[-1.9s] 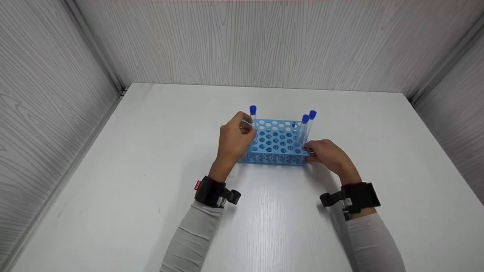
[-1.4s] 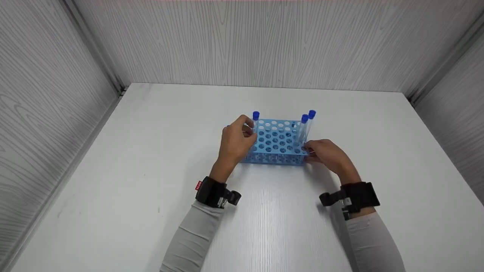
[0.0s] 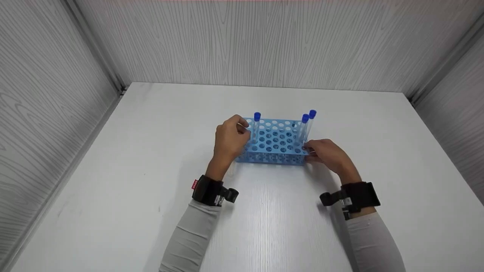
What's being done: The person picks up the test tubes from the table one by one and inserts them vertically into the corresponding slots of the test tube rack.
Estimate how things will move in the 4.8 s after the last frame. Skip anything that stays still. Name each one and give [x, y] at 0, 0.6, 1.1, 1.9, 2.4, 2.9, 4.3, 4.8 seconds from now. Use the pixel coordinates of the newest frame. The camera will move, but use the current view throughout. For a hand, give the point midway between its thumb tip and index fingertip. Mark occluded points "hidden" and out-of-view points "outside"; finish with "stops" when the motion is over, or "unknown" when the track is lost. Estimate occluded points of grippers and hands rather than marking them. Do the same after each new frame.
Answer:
clear test tube with blue cap: hidden [227, 156] [227, 156] [228, 147] [226, 147] [223, 149] [224, 135] [228, 124]
left hand: [245, 126] [232, 124] [227, 130] [225, 136] [222, 137] [221, 141] [223, 127] [226, 116]

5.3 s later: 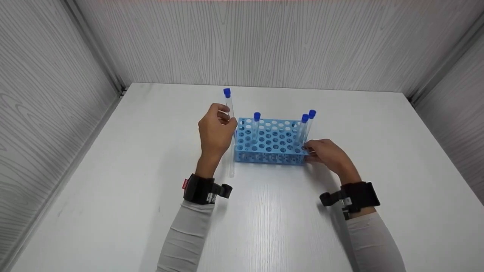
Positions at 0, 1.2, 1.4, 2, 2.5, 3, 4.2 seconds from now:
clear test tube with blue cap: [231, 116] [244, 119] [246, 121] [248, 127] stops
left hand: [228, 110] [241, 113] [242, 116] [244, 123] [245, 124] [245, 125] [238, 125]

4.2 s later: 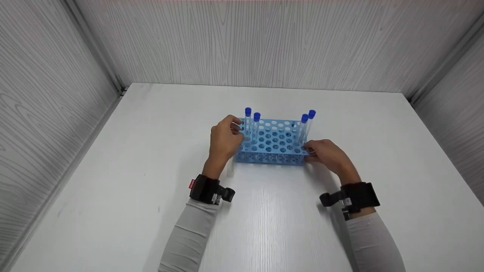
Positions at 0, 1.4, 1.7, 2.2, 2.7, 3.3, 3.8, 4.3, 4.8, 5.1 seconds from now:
clear test tube with blue cap: [232, 162] [232, 162] [232, 154] [229, 154] [228, 155] [227, 155] [226, 152] [223, 144] [223, 142] [224, 138]
left hand: [238, 125] [228, 137] [228, 139] [226, 143] [226, 144] [226, 145] [226, 144] [224, 135] [224, 130] [226, 127]

